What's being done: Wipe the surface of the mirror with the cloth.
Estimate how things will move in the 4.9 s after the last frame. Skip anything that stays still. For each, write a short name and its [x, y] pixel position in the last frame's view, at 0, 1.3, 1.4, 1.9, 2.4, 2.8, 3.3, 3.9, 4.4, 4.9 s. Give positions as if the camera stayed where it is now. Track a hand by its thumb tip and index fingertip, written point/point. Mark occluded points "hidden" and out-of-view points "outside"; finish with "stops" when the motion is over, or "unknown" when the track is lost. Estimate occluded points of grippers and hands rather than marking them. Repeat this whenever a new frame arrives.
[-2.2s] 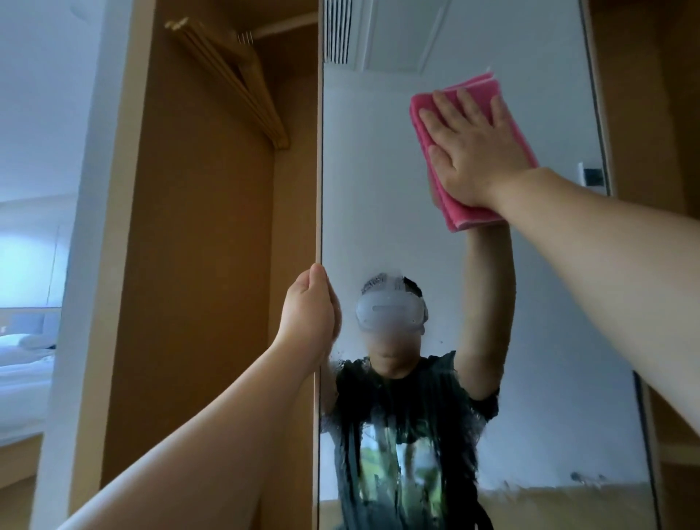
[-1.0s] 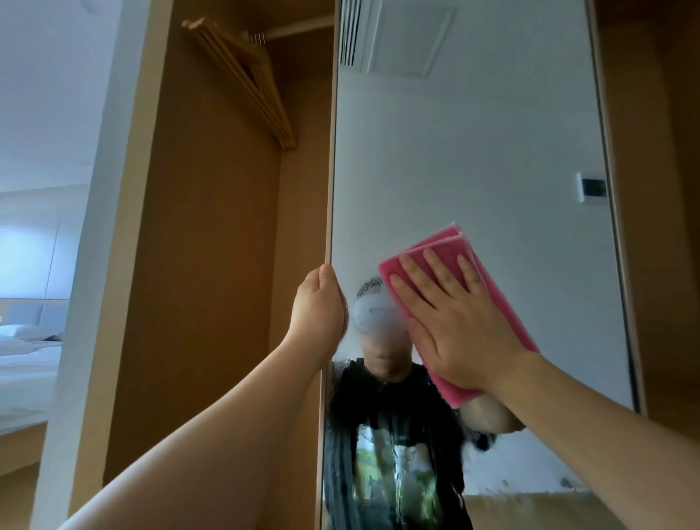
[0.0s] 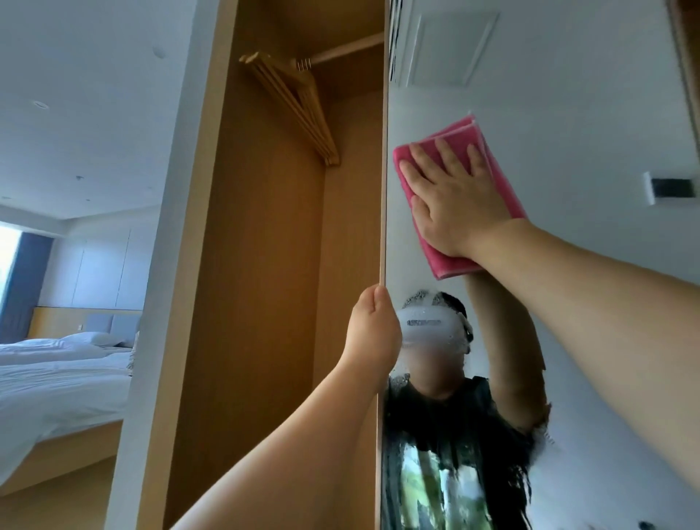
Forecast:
pink cleaning cloth: [457, 195] [458, 296] [457, 296] [455, 306] [441, 395] [442, 462] [494, 390] [526, 370] [576, 487] [602, 436]
left hand: [380, 290]/[391, 313] [377, 384]/[386, 422] [379, 399]/[389, 441] [377, 410]/[403, 441] [375, 414]/[403, 435] [374, 416]/[401, 428] [374, 413]/[395, 446] [374, 411]/[391, 447] [375, 409]/[382, 448] [376, 410]/[376, 449]
right hand: [412, 192]/[404, 156] [417, 299]/[398, 260] [416, 300]/[398, 259] [409, 314]/[401, 270] [392, 395]/[393, 341] [388, 459]/[392, 394] [446, 385]/[450, 329] [471, 360]/[480, 308] [515, 469]/[519, 403] [545, 416]/[545, 355]

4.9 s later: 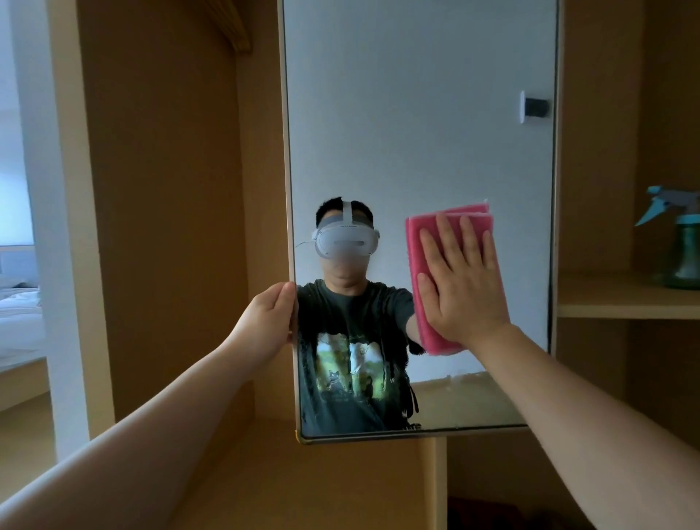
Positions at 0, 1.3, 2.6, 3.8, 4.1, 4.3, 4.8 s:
pink cleaning cloth: [456, 278] [517, 356] [482, 377] [386, 384] [367, 385] [354, 387] [337, 410]
left hand: [290, 280]/[293, 312] [290, 280]/[294, 313] [291, 294]/[308, 319] stops
right hand: [420, 270]/[425, 225] [480, 351]/[492, 307] [445, 368]/[463, 325] [344, 383]/[358, 336] [326, 390]/[336, 342] [315, 393]/[322, 345] [302, 442]/[295, 392]

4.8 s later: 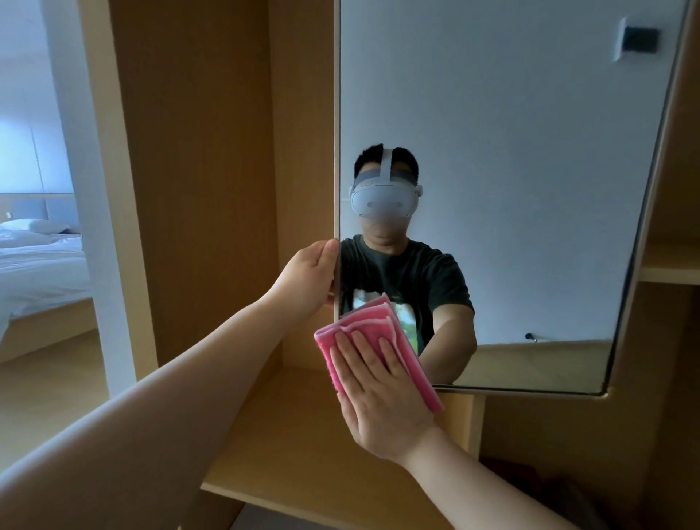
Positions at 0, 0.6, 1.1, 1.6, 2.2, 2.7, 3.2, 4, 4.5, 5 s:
pink cleaning cloth: [376, 363] [374, 391] [336, 340] outside outside outside outside outside outside outside
left hand: [334, 238]/[345, 268] [333, 239]/[343, 267] [329, 211]/[336, 218] outside outside outside outside outside outside outside
right hand: [340, 391]/[335, 341] [354, 422]/[340, 392] [313, 302]/[308, 301] outside outside outside outside outside outside outside

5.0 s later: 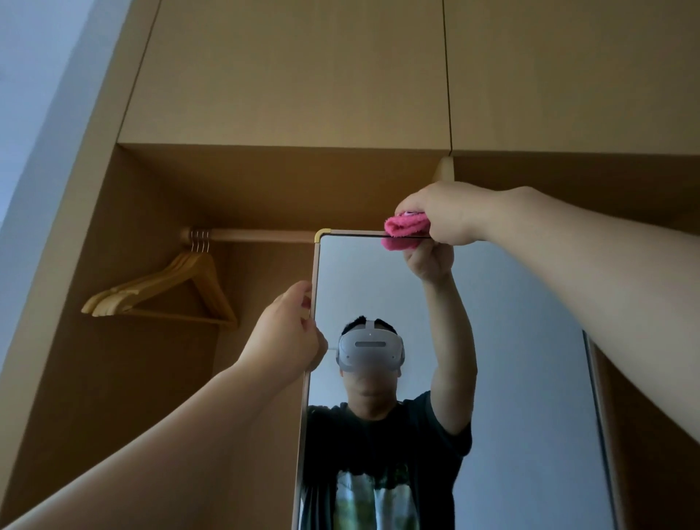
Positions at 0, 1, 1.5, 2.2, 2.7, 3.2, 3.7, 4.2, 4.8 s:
pink cleaning cloth: [409, 225] [490, 228] [536, 231] [562, 233] [590, 262] [599, 297] [607, 336] [614, 387] [627, 441]
left hand: [306, 316]/[313, 282] [307, 320]/[313, 288] [310, 320]/[315, 290] [310, 319]/[314, 288] [312, 319]/[322, 313] [310, 342]/[319, 344] [652, 378]/[603, 353] [337, 396]/[349, 372] [300, 438]/[309, 394]
right hand: [418, 223]/[398, 223] [505, 236]/[487, 235] [554, 244]/[526, 236] [585, 247]/[556, 225] [593, 289]/[581, 256] [588, 317]/[580, 289] [595, 357]/[585, 327] [595, 420]/[587, 360] [616, 469]/[597, 407]

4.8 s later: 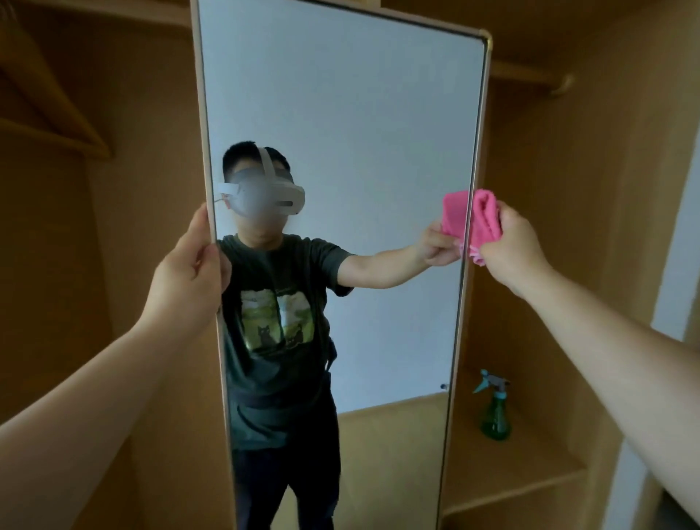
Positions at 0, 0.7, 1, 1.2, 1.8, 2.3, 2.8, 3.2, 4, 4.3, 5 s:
pink cleaning cloth: [486, 225] [479, 269] [476, 289] [475, 304] [470, 342] [467, 372] [462, 398] [460, 421] [455, 474] [456, 494] outside
left hand: [208, 240]/[211, 194] [210, 288]/[215, 252] [214, 312]/[236, 300] [214, 331]/[220, 297] [218, 361]/[230, 346] [219, 408]/[218, 376] [220, 461]/[225, 437] [225, 482]/[231, 470] [231, 517]/[235, 497] outside outside
right hand: [473, 245]/[472, 203] [465, 281]/[465, 248] [462, 298]/[465, 263] [461, 313]/[465, 277] [460, 356]/[463, 318] [455, 385]/[456, 353] [455, 415]/[453, 379] [454, 437]/[451, 398] [459, 496]/[449, 465] [459, 519]/[449, 492] outside

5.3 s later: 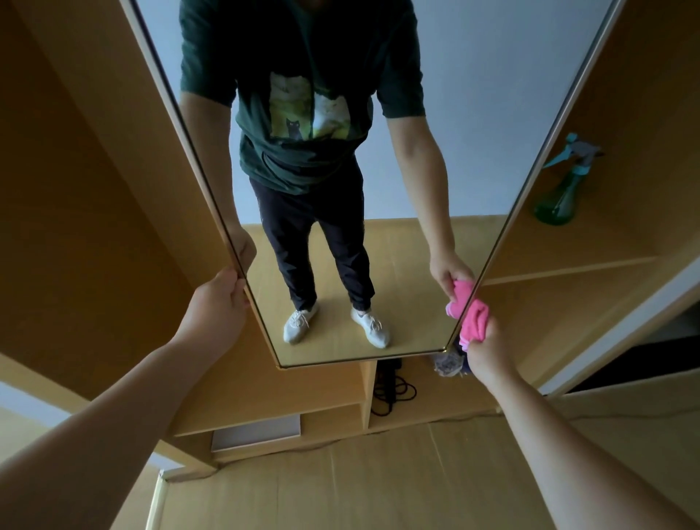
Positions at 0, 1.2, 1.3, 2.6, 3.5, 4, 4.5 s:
pink cleaning cloth: [474, 325] [455, 301] [424, 262] hidden hidden hidden hidden
left hand: [235, 279]/[242, 295] [369, 302]/[358, 322] [411, 252]/[398, 265] unknown
right hand: [476, 346]/[467, 332] [444, 319]/[457, 260] [408, 284]/[433, 204] unknown

